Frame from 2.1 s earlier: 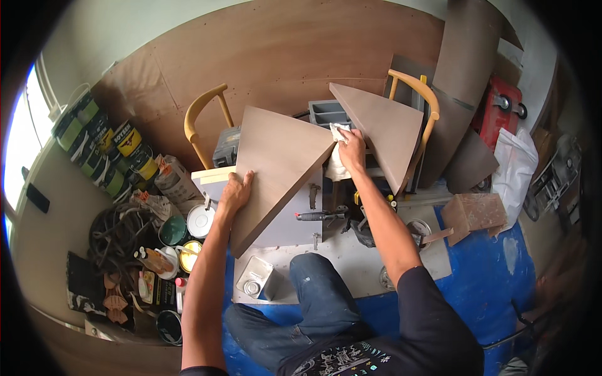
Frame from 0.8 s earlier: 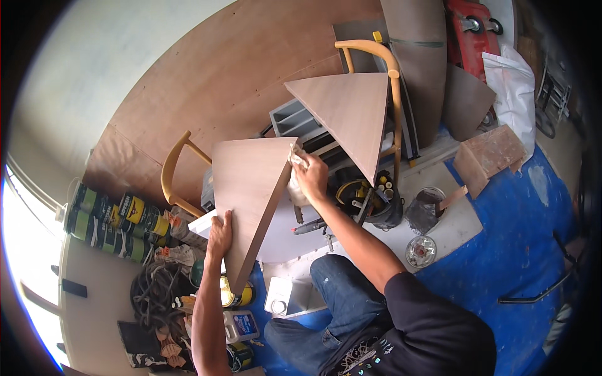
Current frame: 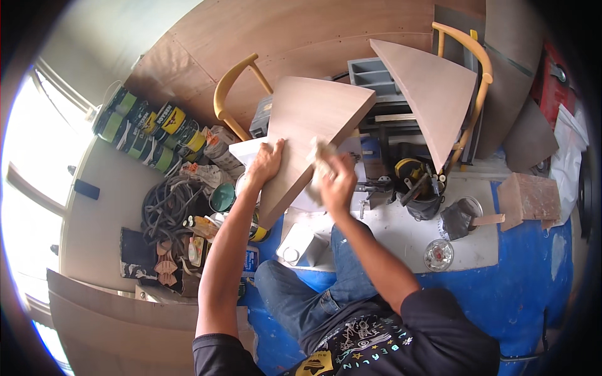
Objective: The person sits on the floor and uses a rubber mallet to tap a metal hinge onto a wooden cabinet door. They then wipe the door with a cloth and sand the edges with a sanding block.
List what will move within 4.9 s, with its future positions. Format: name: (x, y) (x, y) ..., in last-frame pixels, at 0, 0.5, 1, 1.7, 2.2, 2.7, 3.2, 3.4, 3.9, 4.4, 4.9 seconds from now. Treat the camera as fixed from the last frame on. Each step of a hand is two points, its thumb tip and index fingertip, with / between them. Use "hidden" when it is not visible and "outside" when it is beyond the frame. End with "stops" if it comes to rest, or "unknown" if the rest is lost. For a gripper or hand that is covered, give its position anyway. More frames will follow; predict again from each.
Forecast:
white cloth rag: (319, 165) (284, 212) (294, 208) (281, 233) (296, 234) (315, 219) (292, 199) (280, 217) (274, 235) (278, 174) (282, 195)
triangular wood-grain panel: (309, 130) (314, 128) (315, 126) (317, 127) (316, 126) (297, 138) (303, 135) (297, 137) (295, 139) (293, 136) (295, 133)
left hand: (283, 138)/(265, 148) (286, 136)/(268, 147) (291, 136)/(273, 146) (295, 132)/(280, 143) (292, 134)/(275, 146) (261, 180)/(287, 176) (277, 179)/(298, 178) (275, 183)/(296, 185) (274, 182)/(290, 176) (281, 183)/(296, 175) (286, 187)/(299, 184)
right hand: (326, 171)/(325, 158) (294, 211)/(289, 197) (290, 218)/(287, 205) (288, 235)/(274, 227) (300, 235)/(288, 226) (316, 211)/(312, 200) (295, 208)/(279, 201) (290, 218)/(274, 211) (283, 230)/(269, 224) (285, 179)/(276, 176) (287, 192)/(279, 189)

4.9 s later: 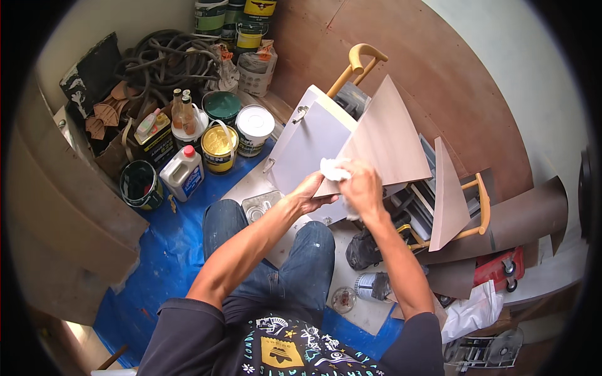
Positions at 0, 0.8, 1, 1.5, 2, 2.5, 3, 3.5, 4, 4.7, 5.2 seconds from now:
white cloth rag: (335, 170) (351, 150) (337, 164) (318, 184) (325, 187) (334, 179) (334, 185) (340, 187) (348, 188) (270, 270) (285, 245)
triangular wood-grain panel: (383, 143) (381, 139) (380, 143) (378, 144) (380, 145) (380, 145) (379, 145) (380, 146) (371, 143) (372, 149) (372, 149)
left hand: (330, 164)/(338, 171) (332, 160)/(340, 166) (332, 160)/(338, 166) (327, 159)/(333, 164) (327, 158)/(336, 166) (329, 158)/(338, 167) (329, 157)/(339, 167) (328, 157)/(337, 170) (312, 155)/(325, 162) (271, 233)/(276, 241) (293, 216)/(285, 197)
right hand: (342, 173)/(339, 164) (345, 163)/(346, 155) (339, 166)/(339, 158) (326, 181)/(325, 170) (328, 188)/(331, 177) (329, 188)/(337, 181) (328, 194)/(333, 182) (330, 194)/(333, 183) (347, 199)/(355, 184) (361, 279)/(354, 280) (371, 303)/(368, 302)

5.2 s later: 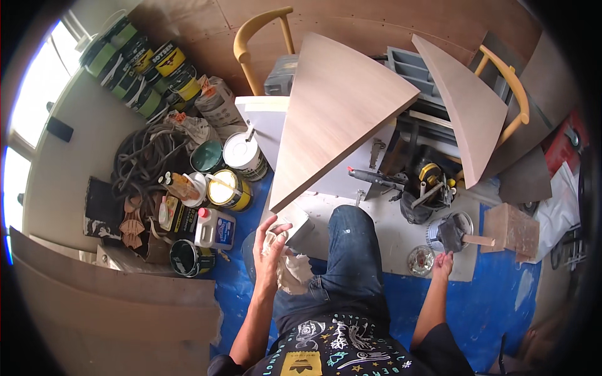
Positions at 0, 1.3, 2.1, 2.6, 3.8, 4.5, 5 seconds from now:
white cloth rag: (290, 266) (294, 244) (295, 231) (294, 228) (298, 228) stops
dark sandpaper sheet: (450, 235) (326, 78) (328, 74) (332, 79) (325, 103) (291, 166) (286, 171)
triangular wood-grain panel: (334, 111) (329, 123) (335, 119) (335, 120) (332, 121) (338, 102) (338, 99)
left hand: (279, 238)/(272, 219) (292, 203)/(279, 185) (301, 207)/(283, 182) (300, 205)/(282, 179) (300, 200)/(281, 177) stops
right hand: (447, 251)/(443, 252) (301, 77)/(300, 63) (301, 71)/(303, 59) (306, 74)/(306, 64) (301, 104)/(298, 91) (283, 173)/(274, 158) (288, 175)/(279, 162)

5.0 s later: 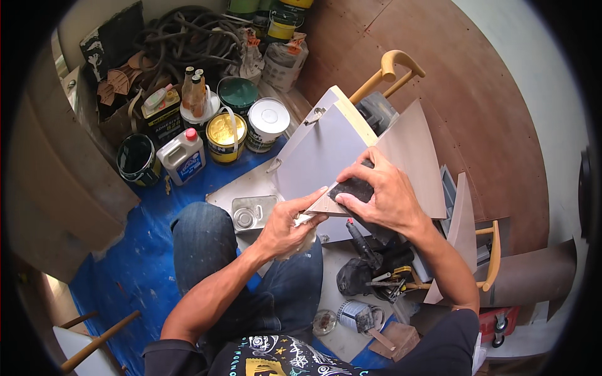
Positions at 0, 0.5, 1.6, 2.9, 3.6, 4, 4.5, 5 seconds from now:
dark sandpaper sheet: (357, 196) (353, 197) (346, 203) (337, 211) (389, 176) (388, 179) (386, 180) (377, 187)
triangular wood-grain panel: (400, 169) (400, 169) (399, 169) (395, 172) (388, 174) (388, 176) (388, 175) (394, 172)
left hand: (324, 219)/(327, 188) (323, 219)/(326, 187) (324, 218)/(326, 189) (315, 212)/(323, 210) (324, 211)/(324, 190) stops
right hand: (346, 196)/(348, 179) (344, 198)/(347, 181) (332, 210)/(335, 190) (328, 205)/(335, 186) (372, 162)/(378, 150) (372, 164)/(378, 153) (368, 168)/(374, 157) (356, 182)/(362, 169)

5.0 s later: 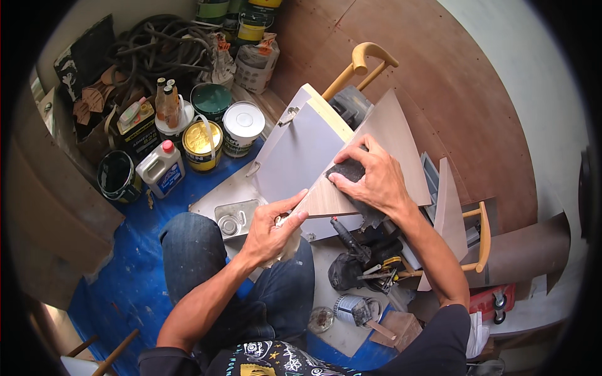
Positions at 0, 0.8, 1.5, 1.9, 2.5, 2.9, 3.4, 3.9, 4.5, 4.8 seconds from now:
dark sandpaper sheet: (356, 184) (373, 138) (387, 111) (385, 113) (386, 113) (384, 117) (390, 113) (393, 105) (405, 116) (387, 146)
left hand: (303, 214)/(304, 193) (307, 217)/(309, 188) (311, 224)/(311, 188) (308, 228)/(310, 192) (312, 232)/(314, 192) (313, 233)/(314, 191) (316, 236)/(317, 193) (316, 238)/(316, 190) (310, 237)/(312, 193) (308, 230)/(305, 191)
right hand: (334, 181)/(339, 167) (379, 146)/(372, 136) (392, 112)/(385, 106) (389, 112)/(383, 106) (390, 113)/(383, 106) (387, 115)/(380, 108) (394, 113)/(386, 104) (396, 104)/(389, 96) (400, 101)/(403, 95) (376, 129)/(382, 120)

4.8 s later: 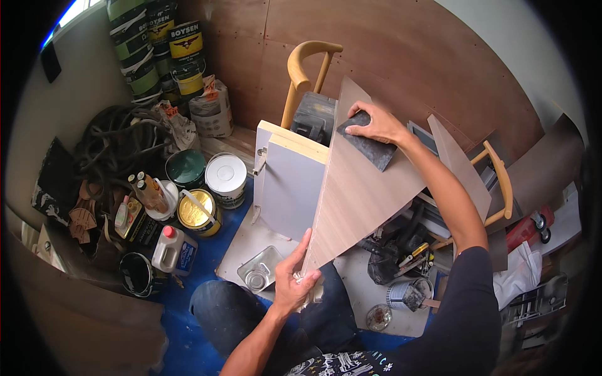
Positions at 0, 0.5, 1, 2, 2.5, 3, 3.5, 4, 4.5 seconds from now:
white cloth rag: (311, 290) (306, 287) (304, 288) (308, 281) (287, 284) (276, 287) (291, 285) (273, 279) (280, 279)
dark sandpaper sheet: (369, 141) (421, 160) (422, 182) (327, 236) (376, 305) (413, 297) stops
triangular wood-grain panel: (357, 179) (364, 168) (360, 170) (371, 165) (356, 177) stops
left hand: (323, 272)/(306, 232) (316, 262)/(302, 232) (312, 258)/(295, 234) (315, 258)/(301, 239) (294, 267)/(289, 246) (279, 263)/(274, 256) (269, 291)/(257, 247) (253, 276)/(250, 235) (270, 277)/(264, 249)
right hand: (349, 131)/(352, 117) (408, 147)/(415, 134) (413, 169)/(422, 155) (312, 227)/(318, 197) (382, 287)/(382, 282) (324, 281)/(324, 269) (293, 263)/(297, 257) (279, 257)/(276, 253) (288, 262)/(285, 253)

